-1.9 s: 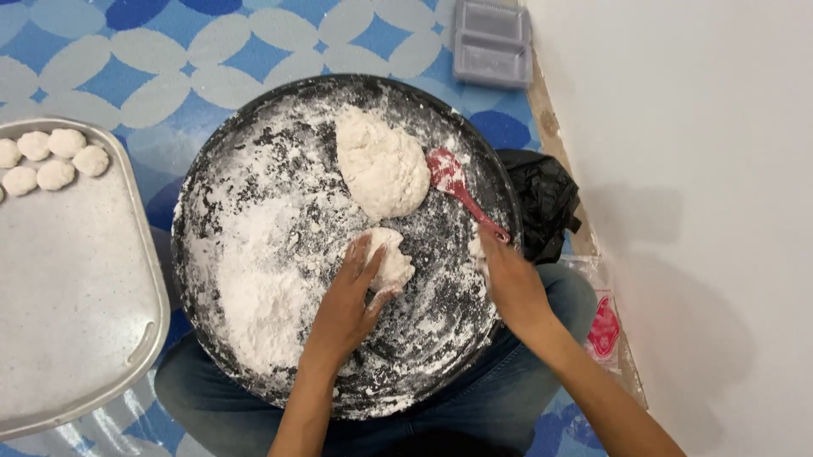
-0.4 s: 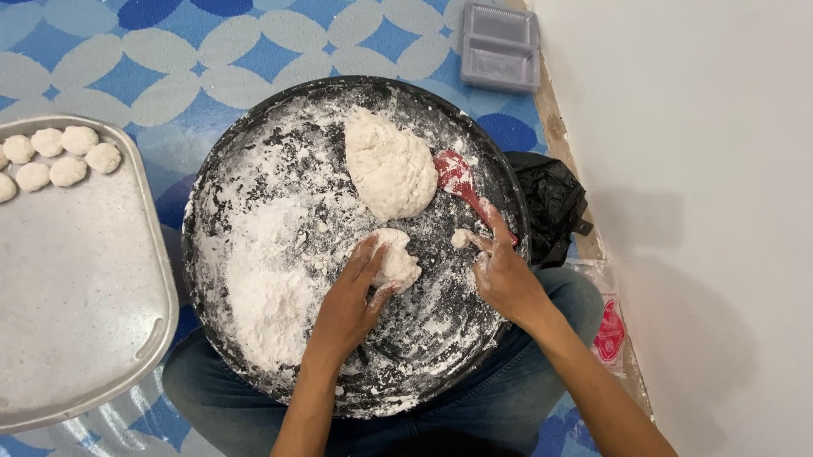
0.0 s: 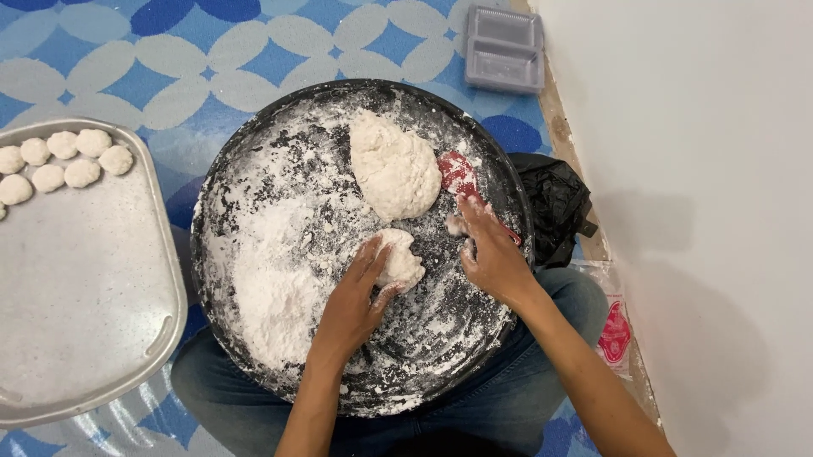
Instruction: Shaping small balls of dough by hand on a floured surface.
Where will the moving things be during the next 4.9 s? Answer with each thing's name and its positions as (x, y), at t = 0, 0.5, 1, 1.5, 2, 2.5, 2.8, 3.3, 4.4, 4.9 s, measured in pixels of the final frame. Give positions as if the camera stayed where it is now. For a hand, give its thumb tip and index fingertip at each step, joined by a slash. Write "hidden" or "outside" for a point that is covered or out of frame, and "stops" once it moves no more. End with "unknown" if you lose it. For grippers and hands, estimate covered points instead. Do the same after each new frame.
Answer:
small dough ball: (456, 225) (461, 238) (458, 275) (491, 243) (482, 263) (481, 262) hidden hidden hidden (466, 255)
left hand: (396, 295)/(390, 246) (401, 297)/(395, 243) (405, 295)/(403, 245) (404, 293)/(400, 248) (404, 293)/(398, 250) (399, 294)/(400, 248) (400, 293)/(399, 248) (405, 289)/(399, 250) (410, 294)/(382, 237) (390, 290)/(368, 241)
right hand: (467, 252)/(461, 205) (442, 284)/(450, 237) (456, 321)/(452, 284) (508, 276)/(491, 238) (455, 308)/(465, 263) (436, 305)/(458, 250) (445, 273)/(470, 229) (443, 281)/(465, 239) (445, 244)/(465, 200) (460, 275)/(464, 227)

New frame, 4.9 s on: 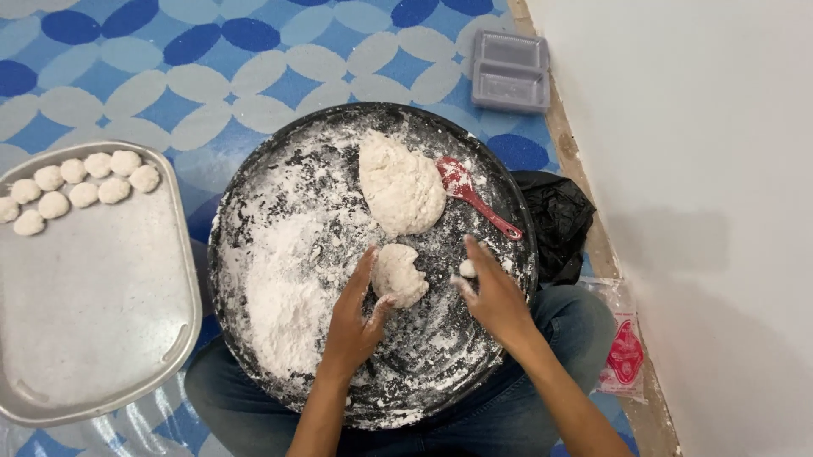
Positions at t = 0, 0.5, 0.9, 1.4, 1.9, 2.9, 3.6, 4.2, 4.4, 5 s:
small dough ball: (467, 268) (392, 287) (368, 283) (359, 278) (357, 281) (366, 291) (363, 286) (370, 282) (372, 284) (385, 296)
left hand: (392, 300)/(372, 252) (395, 304)/(383, 268) (356, 281)/(361, 270) (357, 278)/(355, 263) (355, 276)/(351, 262) (380, 299)/(369, 272) (370, 302)/(372, 280) (376, 288)/(378, 265) (356, 281)/(376, 264) (386, 306)/(384, 277)
right hand: (462, 287)/(466, 240) (398, 309)/(396, 264) (389, 298)/(396, 256) (399, 285)/(397, 266) (371, 285)/(379, 255) (393, 299)/(404, 233) (386, 300)/(407, 245) (392, 294)/(386, 271) (407, 287)/(403, 263) (401, 306)/(391, 273)

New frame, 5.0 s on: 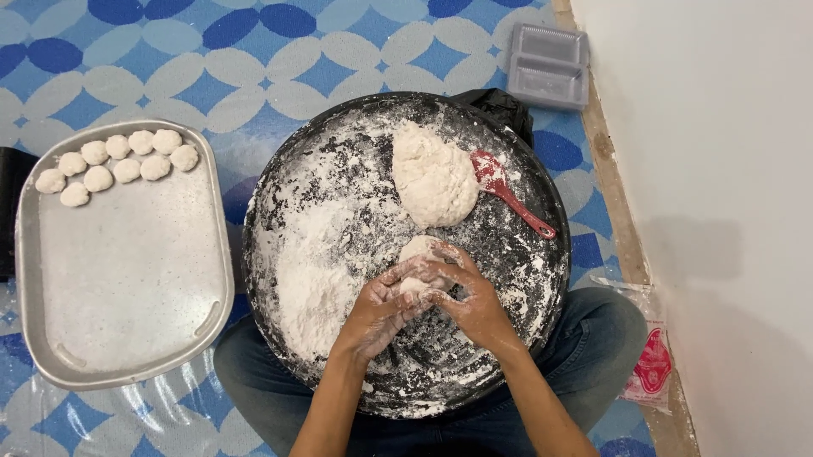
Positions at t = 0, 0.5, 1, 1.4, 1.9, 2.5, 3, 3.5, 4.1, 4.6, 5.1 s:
small dough ball: (413, 287) (411, 289) (417, 285) (427, 292) (429, 284) (421, 290) (425, 286) (515, 265) (520, 287) (510, 293) (518, 272)
left hand: (413, 297)/(411, 268) (420, 296)/(418, 263) (428, 294)/(419, 266) (435, 310)/(426, 278) (423, 297)/(424, 272) (417, 284)/(418, 273) (401, 285)/(410, 267) (412, 290)/(407, 253) (406, 294)/(403, 271) stops
right hand: (429, 298)/(421, 264) (413, 291)/(431, 246) (437, 277)/(447, 234) (449, 290)/(440, 264) (444, 290)/(446, 253) (435, 292)/(434, 261) (448, 282)/(441, 252) (511, 279)/(508, 260) (530, 294)/(516, 268) (527, 305)/(507, 277) (532, 290)/(518, 264)

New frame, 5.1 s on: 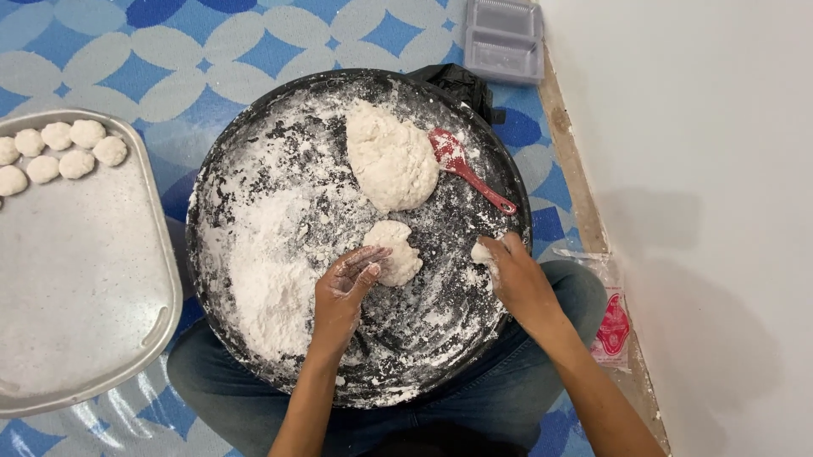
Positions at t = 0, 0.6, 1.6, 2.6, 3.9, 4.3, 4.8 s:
small dough ball: (481, 253) (488, 245) (464, 283) (386, 275) (366, 269) stops
left hand: (369, 278)/(366, 260) (366, 278)/(363, 260) (367, 277)/(362, 258) (393, 297)/(389, 259) (370, 279)/(350, 253) (363, 285)/(359, 256) (376, 291)/(365, 257)
right hand: (496, 269)/(481, 245) (505, 267)/(487, 234) (474, 292)/(458, 271) (383, 270)/(387, 256) (381, 267)/(376, 244) (382, 269)/(372, 254) (393, 263)/(391, 237)

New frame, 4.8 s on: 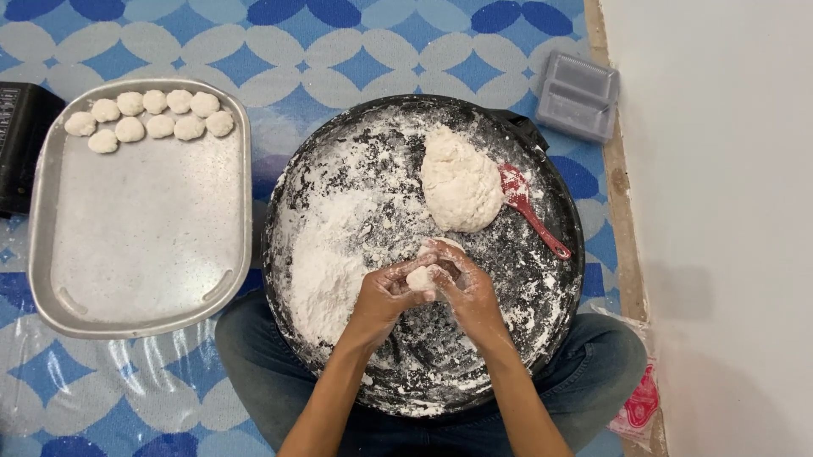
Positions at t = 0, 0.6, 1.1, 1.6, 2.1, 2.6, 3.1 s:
left hand: (427, 300)/(421, 266) (412, 270)/(415, 257) (410, 271)/(414, 258) (409, 269)/(414, 255) (411, 273)/(416, 263) (412, 283)/(416, 259) (413, 269)/(404, 262)
right hand: (450, 278)/(450, 254) (419, 282)/(427, 247) (423, 280)/(430, 243) (419, 286)/(423, 248) (427, 291)/(436, 250) (436, 279)/(446, 245) (411, 297)/(438, 237)

